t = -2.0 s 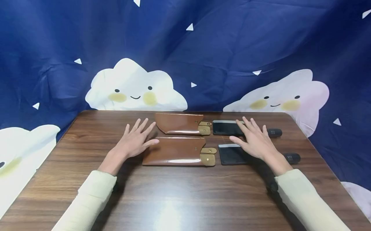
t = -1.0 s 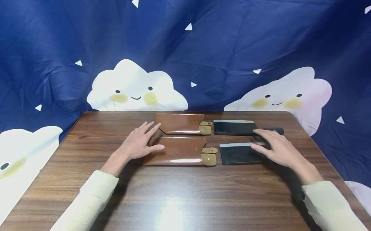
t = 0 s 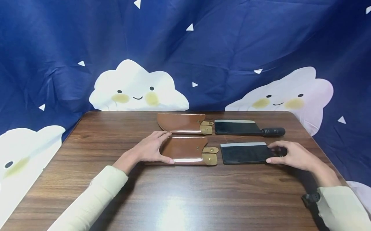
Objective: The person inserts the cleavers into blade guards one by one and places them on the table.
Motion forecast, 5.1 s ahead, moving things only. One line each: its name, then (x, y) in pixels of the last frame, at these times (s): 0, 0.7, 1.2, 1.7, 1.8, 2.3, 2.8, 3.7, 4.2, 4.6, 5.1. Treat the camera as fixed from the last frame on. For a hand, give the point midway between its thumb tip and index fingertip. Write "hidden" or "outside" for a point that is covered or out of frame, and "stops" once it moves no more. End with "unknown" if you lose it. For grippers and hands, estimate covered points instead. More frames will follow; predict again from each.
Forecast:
rectangular brown leather blade guard: (181, 151) (181, 151) (180, 149) (178, 146) (179, 146) (178, 144) (178, 141) (178, 140) (179, 139) (181, 138) (182, 137)
black cleaver: (258, 153) (258, 153) (258, 153) (257, 151) (256, 150) (251, 146) (247, 142) (240, 140) (234, 138) (230, 137) (224, 137)
left hand: (177, 146) (177, 151) (176, 149) (175, 146) (175, 145) (175, 144) (175, 142) (175, 141) (175, 140) (177, 138) (179, 138)
right hand: (271, 154) (278, 159) (278, 157) (277, 155) (276, 153) (272, 149) (267, 146) (258, 144) (252, 142) (247, 141) (239, 141)

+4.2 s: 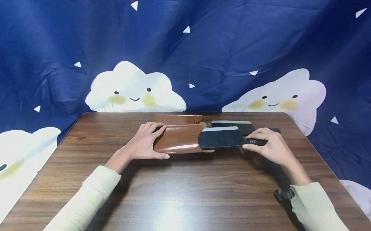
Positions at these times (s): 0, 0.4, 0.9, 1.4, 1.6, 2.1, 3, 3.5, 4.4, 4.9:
rectangular brown leather blade guard: (176, 140) (178, 138) (180, 138) (182, 138) (182, 139) (183, 139) (185, 139) (186, 138) stops
black cleaver: (230, 139) (227, 137) (221, 137) (220, 138) (219, 139) (218, 139) (218, 141) stops
left hand: (172, 140) (174, 139) (176, 139) (179, 139) (179, 139) (179, 139) (182, 139) (183, 138) stops
right hand: (248, 142) (243, 141) (236, 141) (231, 142) (229, 141) (226, 141) (224, 142) (223, 141) (220, 141) (216, 141)

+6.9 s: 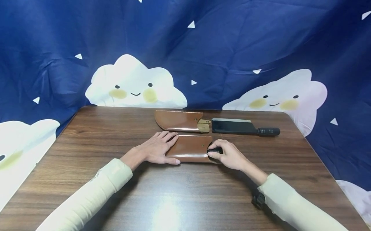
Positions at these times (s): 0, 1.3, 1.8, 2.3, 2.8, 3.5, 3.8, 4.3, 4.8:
left hand: (184, 148) (182, 143) (182, 128) (183, 121) (184, 120) (186, 122) stops
right hand: (212, 152) (221, 146) (236, 133) (249, 128) (257, 127) (264, 130) stops

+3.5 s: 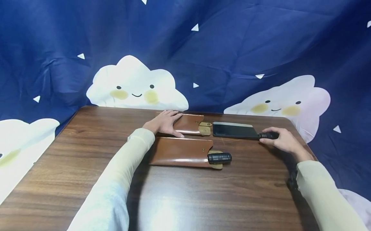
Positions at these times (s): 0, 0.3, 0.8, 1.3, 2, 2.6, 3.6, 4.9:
black cleaver: (245, 132) (245, 131) (246, 131) (247, 132) (248, 130) (248, 128) (236, 129) (229, 129)
right hand: (265, 135) (265, 135) (265, 136) (266, 137) (268, 134) (267, 133) (257, 132) (248, 132)

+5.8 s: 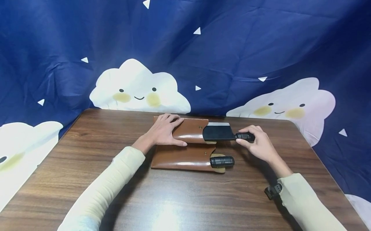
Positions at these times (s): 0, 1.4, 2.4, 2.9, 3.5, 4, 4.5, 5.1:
black cleaver: (224, 133) (219, 133) (218, 132) (218, 132) (218, 131) (218, 130) (217, 127) (216, 128)
right hand: (242, 136) (232, 134) (231, 133) (230, 132) (230, 132) (231, 131) (228, 128) (226, 129)

